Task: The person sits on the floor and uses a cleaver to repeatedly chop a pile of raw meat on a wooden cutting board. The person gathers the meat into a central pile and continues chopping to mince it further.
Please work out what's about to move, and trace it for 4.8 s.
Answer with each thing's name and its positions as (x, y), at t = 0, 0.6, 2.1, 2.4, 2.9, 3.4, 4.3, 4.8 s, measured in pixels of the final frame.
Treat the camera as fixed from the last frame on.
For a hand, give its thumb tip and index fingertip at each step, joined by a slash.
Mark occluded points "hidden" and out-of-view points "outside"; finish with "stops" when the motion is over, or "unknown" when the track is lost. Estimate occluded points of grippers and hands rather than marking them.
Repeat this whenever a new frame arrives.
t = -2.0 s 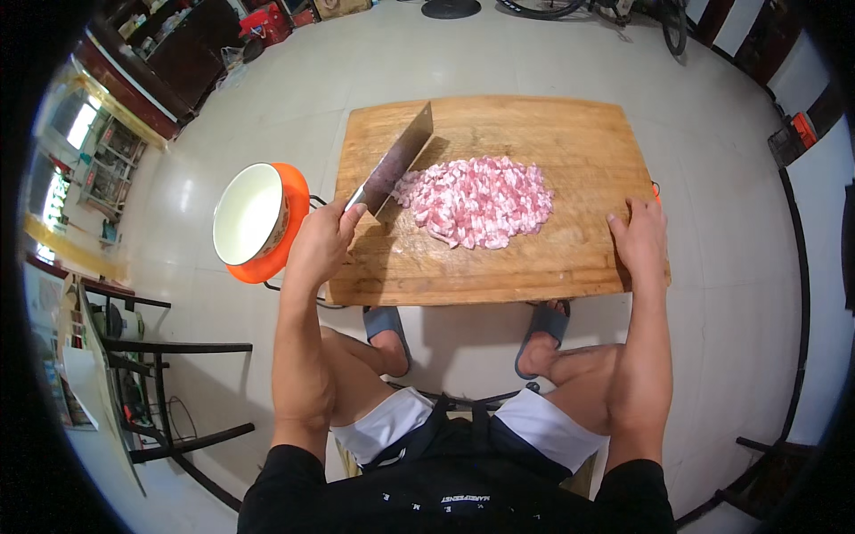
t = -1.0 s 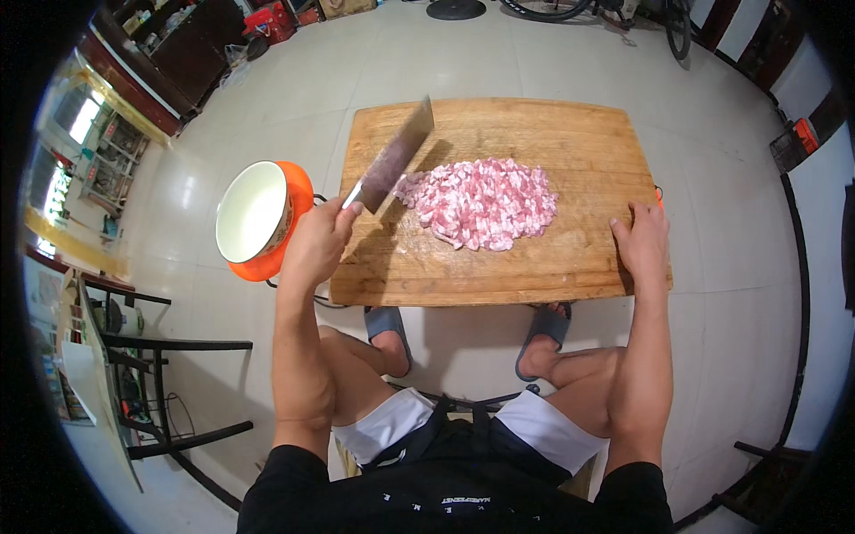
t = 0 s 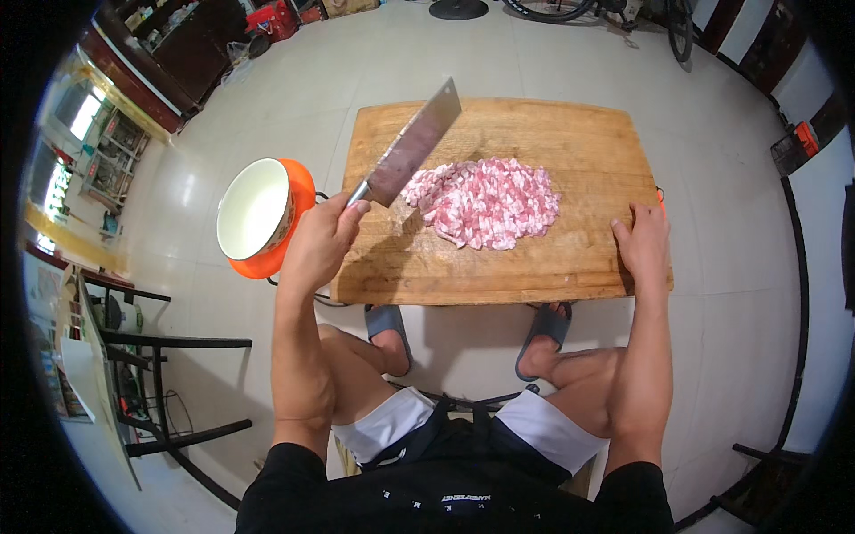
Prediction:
steel meat cleaver: (407, 151) (407, 165) (444, 169) (456, 186) (459, 183) (473, 200) (450, 161) (447, 180)
left hand: (363, 204)/(357, 223) (366, 206)/(357, 228) (395, 222)/(387, 241) (408, 227)/(396, 244) (405, 232)/(400, 239) (425, 238)/(410, 247) (404, 224)/(390, 238) (404, 220)/(387, 231)

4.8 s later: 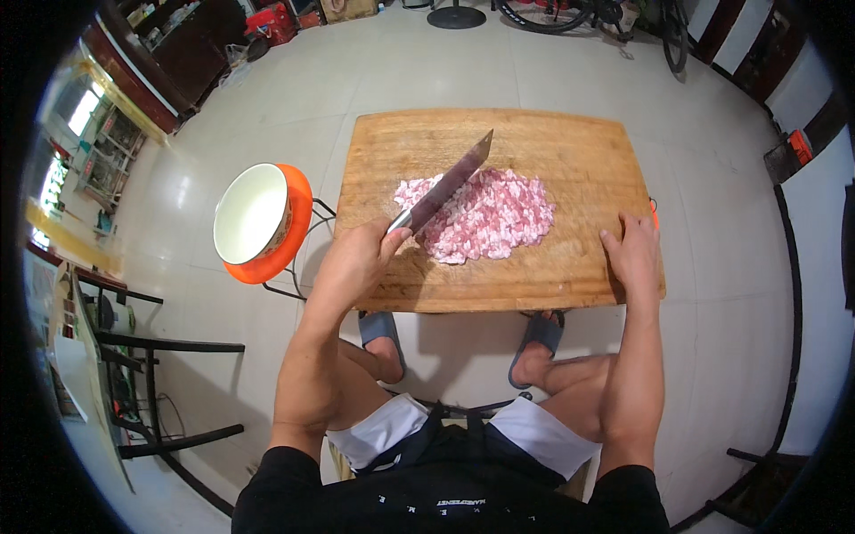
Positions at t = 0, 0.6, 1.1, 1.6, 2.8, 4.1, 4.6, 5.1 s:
steel meat cleaver: (445, 188) (423, 151) (430, 181) (411, 167) (440, 166) (448, 198) (461, 181) (483, 223)
left hand: (402, 228)/(384, 238) (385, 213)/(376, 232) (391, 219)/(373, 238) (375, 211)/(362, 227) (389, 226)/(382, 247) (396, 235)/(377, 251) (401, 240)/(389, 258) (427, 258)/(413, 259)

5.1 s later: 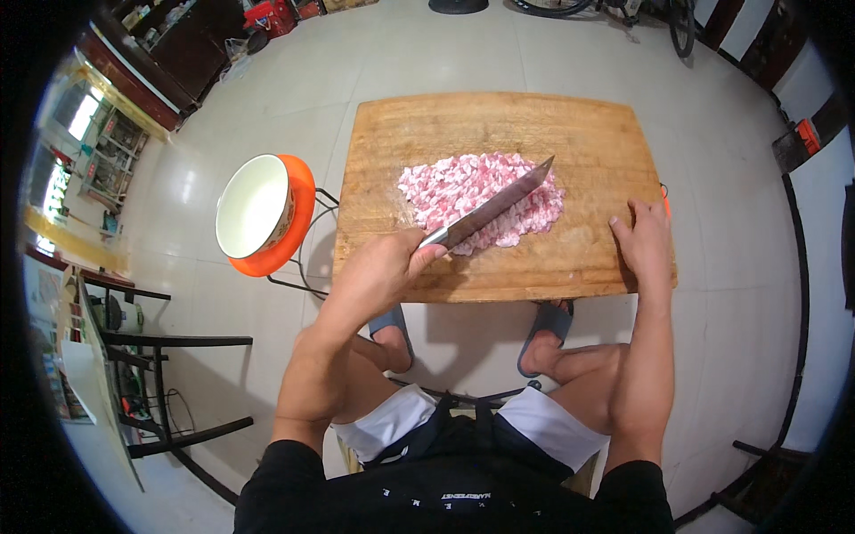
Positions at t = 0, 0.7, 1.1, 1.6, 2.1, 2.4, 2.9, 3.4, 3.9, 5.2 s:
steel meat cleaver: (490, 210) (467, 191) (460, 182) (456, 173) (447, 131) (463, 147) (477, 156) (453, 153) (445, 160) (440, 168)
left hand: (433, 246)/(419, 247) (415, 229)/(397, 244) (408, 220)/(389, 234) (405, 214)/(390, 229) (400, 191)/(392, 214) (407, 182)/(396, 198) (426, 183)/(404, 190) (391, 195)/(373, 206) (383, 201)/(371, 218) (390, 204)/(367, 216)

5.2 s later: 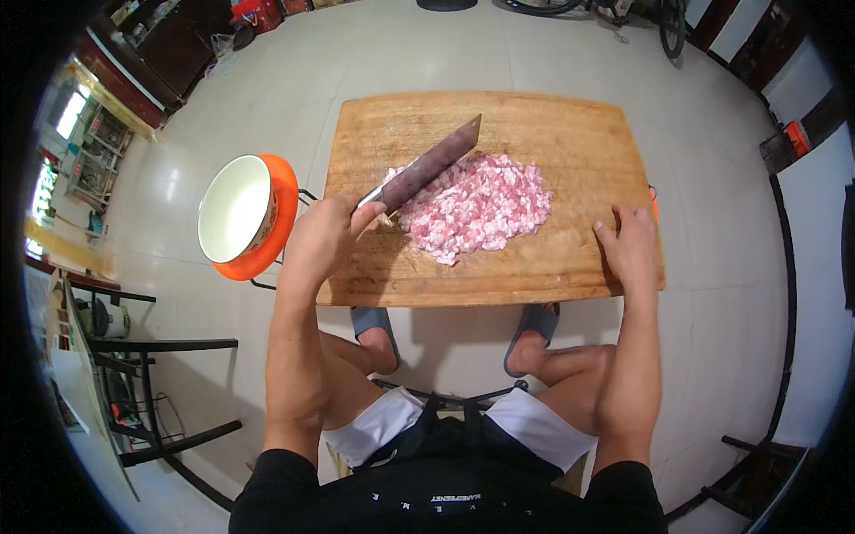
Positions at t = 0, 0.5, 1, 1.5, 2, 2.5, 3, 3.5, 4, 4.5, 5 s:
steel meat cleaver: (425, 170) (413, 167) (412, 152) (400, 131) (418, 169) (433, 178) (439, 158) (446, 161) (454, 201) (444, 195) (450, 166)
left hand: (374, 207)/(350, 219) (362, 200)/(340, 218) (356, 193)/(339, 213) (352, 181)/(338, 200) (366, 207)/(348, 226) (380, 212)/(357, 223) (378, 213)/(360, 226) (390, 218)/(365, 224) (396, 235)/(372, 238) (382, 230)/(362, 237) (383, 222)/(365, 231)

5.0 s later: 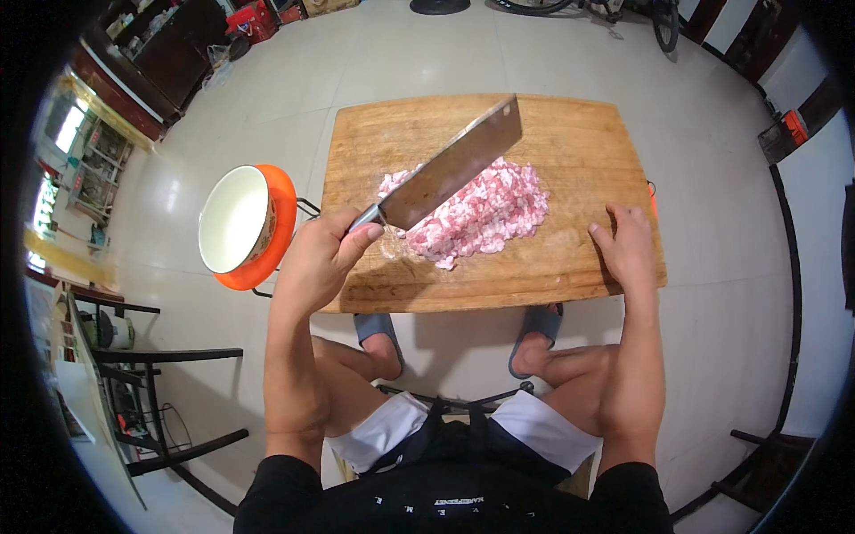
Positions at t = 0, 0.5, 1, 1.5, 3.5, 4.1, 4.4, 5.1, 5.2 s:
steel meat cleaver: (444, 171) (451, 182) (445, 195) (437, 186) (397, 146) (435, 184) (452, 202) (462, 192) (469, 217)
left hand: (378, 229)/(361, 239) (392, 240)/(368, 244) (392, 238)/(368, 243) (382, 230)/(360, 238) (357, 208)/(342, 226) (381, 227)/(361, 234) (399, 244)/(376, 246) (402, 250)/(380, 251) (408, 254)/(385, 252)

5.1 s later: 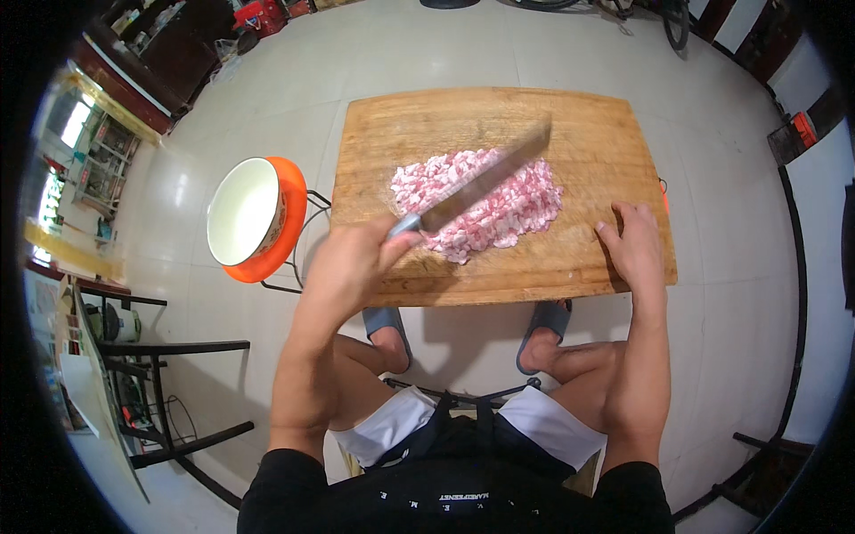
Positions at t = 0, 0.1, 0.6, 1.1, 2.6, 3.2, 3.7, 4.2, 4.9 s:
steel meat cleaver: (477, 186) (483, 211) (486, 209) (511, 150) (460, 256) (494, 177) (537, 191) (574, 173) (548, 160)
pile of chopped raw pork: (480, 207) (480, 207) (480, 207) (480, 207) (471, 198) (490, 171) (485, 184) (493, 183) (493, 183)
left hand: (416, 243)/(394, 243) (422, 247)/(399, 245) (423, 242)/(401, 245) (458, 239)/(462, 238) (344, 211)/(341, 218) (354, 212)/(348, 219) (354, 214)/(348, 222) (357, 215)/(350, 221) (362, 213)/(355, 219)
right hand: (602, 226)/(618, 207) (602, 226)/(618, 207) (603, 225)/(617, 210) (492, 247)/(494, 235) (501, 302)/(532, 294) (527, 217)/(529, 252) (576, 222)/(572, 250) (607, 219)/(605, 242) (582, 229)/(589, 237)

